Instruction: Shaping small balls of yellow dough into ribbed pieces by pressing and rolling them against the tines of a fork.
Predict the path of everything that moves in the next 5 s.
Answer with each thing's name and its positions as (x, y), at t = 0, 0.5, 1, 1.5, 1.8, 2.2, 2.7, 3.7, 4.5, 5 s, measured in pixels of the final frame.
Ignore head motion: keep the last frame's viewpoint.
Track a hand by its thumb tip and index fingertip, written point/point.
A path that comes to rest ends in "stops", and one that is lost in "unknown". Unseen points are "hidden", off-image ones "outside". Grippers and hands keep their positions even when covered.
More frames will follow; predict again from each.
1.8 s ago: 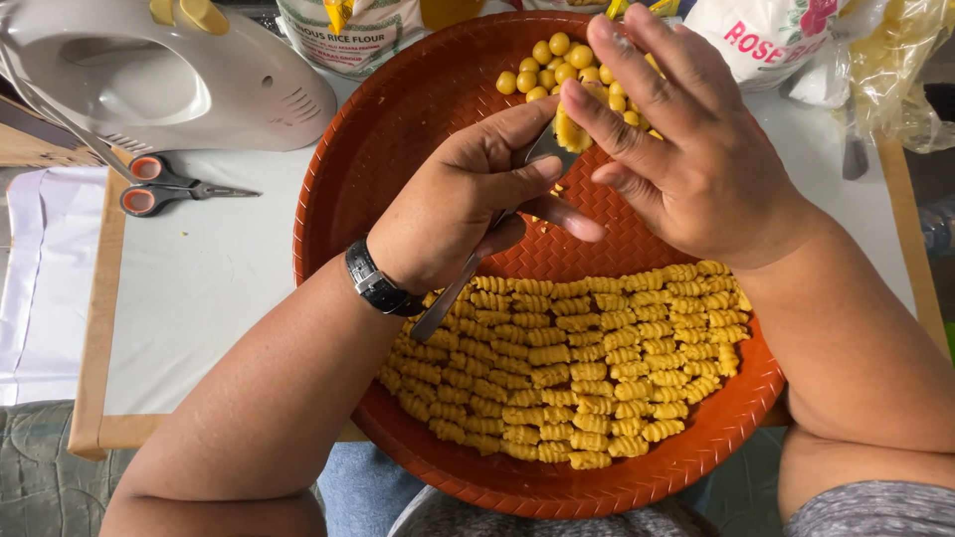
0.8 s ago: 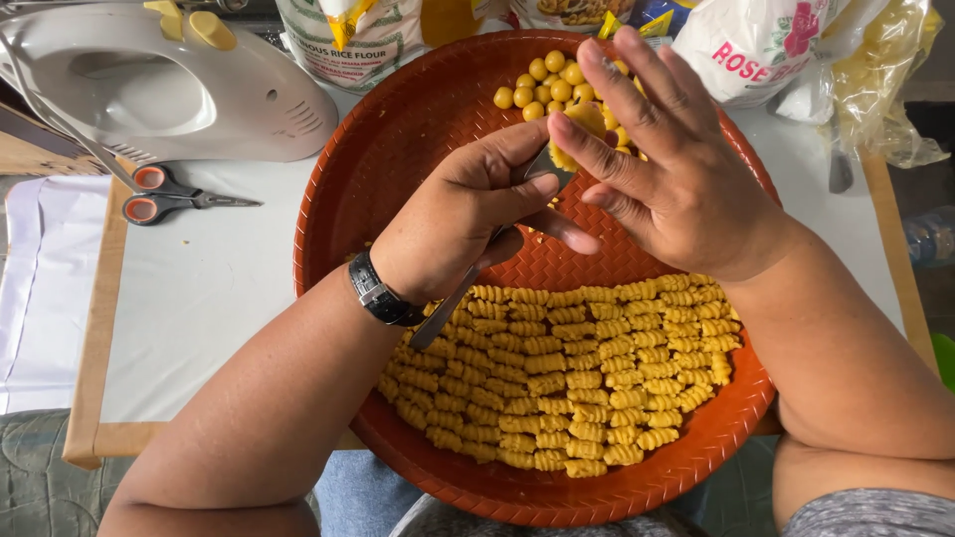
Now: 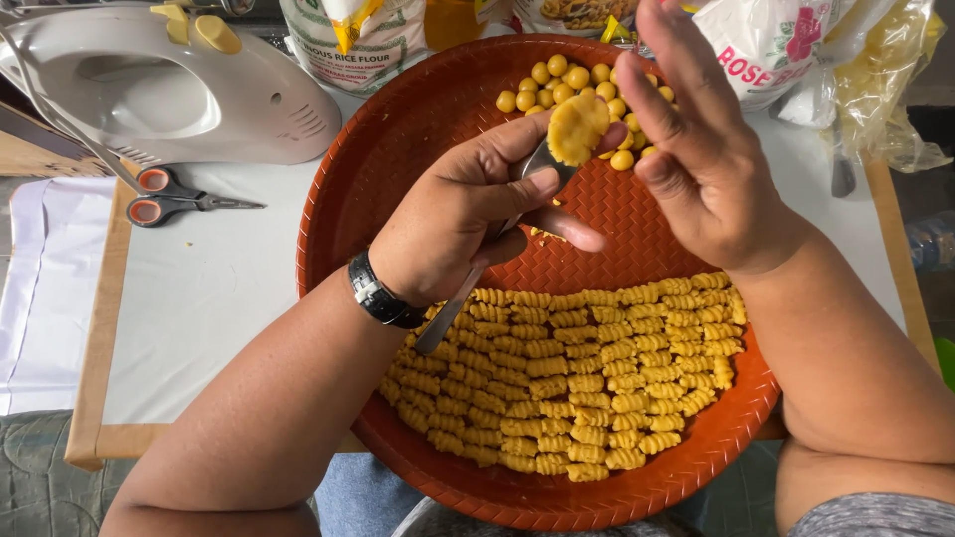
metal fork: (503, 228) (504, 232) (505, 238) (506, 240) (526, 247) (538, 253) (542, 257) stops
yellow dough piece: (577, 128) (581, 138) (582, 152) (584, 152) (599, 150) (611, 154) (617, 155) (618, 151) stops
left hand: (563, 177)/(602, 118) (567, 189)/(605, 121) (572, 195)/(605, 129) (573, 197)/(607, 127) (580, 231)/(616, 138) (579, 241)/(613, 138) (585, 246)/(619, 139) stops
right hand: (643, 162)/(619, 71) (625, 178)/(605, 91) (607, 187)/(580, 113) (615, 184)/(585, 98) (580, 216)/(619, 58) (593, 192)/(645, 43) (602, 193)/(657, 45) (607, 192)/(650, 132) (618, 173)/(623, 128) (611, 183)/(619, 123)

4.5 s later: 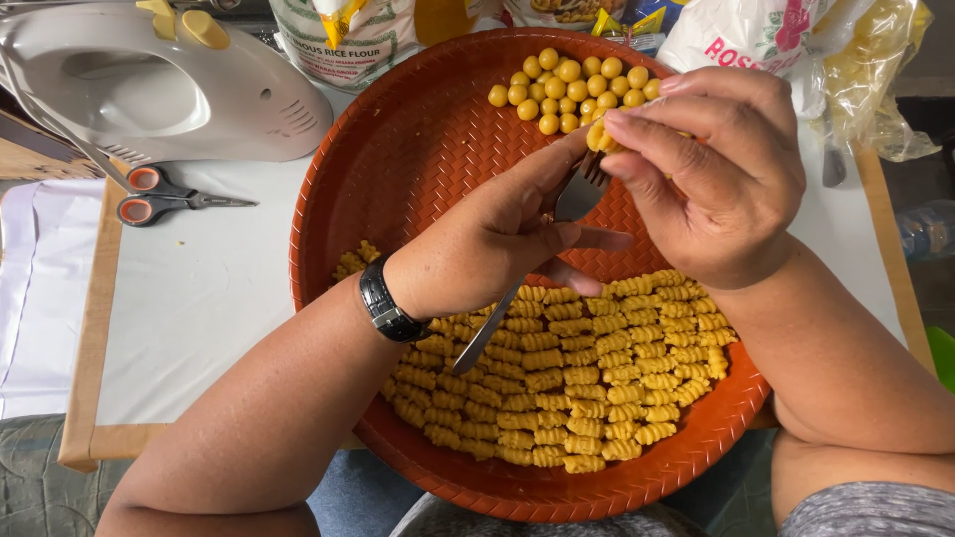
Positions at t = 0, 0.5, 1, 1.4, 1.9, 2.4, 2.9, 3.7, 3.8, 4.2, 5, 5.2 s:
metal fork: (537, 252) (537, 251) (537, 252) (536, 253) (537, 251) (531, 243) (490, 201) (415, 155) (414, 155) (419, 158) (476, 196) (477, 198)
yellow dough piece: (606, 136) (608, 136) (608, 133) (617, 127) (621, 119) (616, 120) (626, 50) hidden hidden hidden hidden hidden
left hand: (583, 232)/(608, 126) (581, 235)/(606, 126) (586, 239)/(598, 108) (580, 237)/(601, 115) (578, 236)/(605, 122) (565, 232)/(598, 129) (529, 171)/(525, 34) (438, 82)/outside (437, 82)/outside (441, 89)/outside (515, 144)/(519, 57) (514, 148)/(518, 62)
right hand: (610, 161)/(614, 115) (603, 172)/(610, 111) (607, 163)/(618, 112) (615, 158)/(621, 91) (622, 140)/(620, 88) (616, 134)/(610, 91) (625, 69)/(616, 50) (465, 151)/(473, 151) (469, 150)/(475, 150) (484, 145)/(485, 153) (628, 106)/(601, 99) (622, 118)/(593, 107)

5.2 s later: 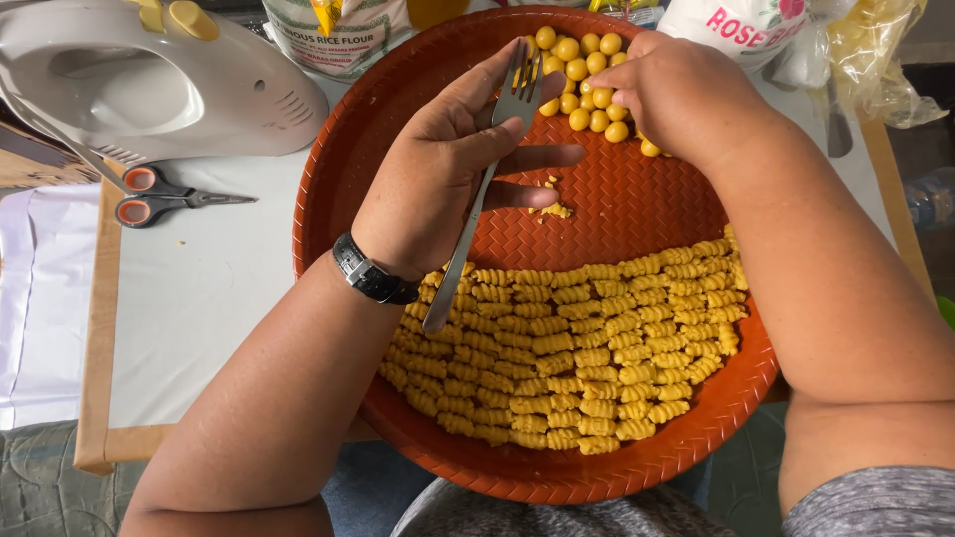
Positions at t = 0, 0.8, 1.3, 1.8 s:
metal fork: (485, 183) (488, 197) (489, 202) (480, 205)
yellow dough ball: hidden (592, 42) (546, 101) hidden
left hand: (522, 130)/(521, 41) (531, 137)/(536, 62) (539, 139)/(569, 89) (532, 141)/(564, 69)
right hand: (625, 97)/(595, 88) (592, 50)/(586, 22) (554, 93)/(539, 87) (576, 117)/(524, 90)

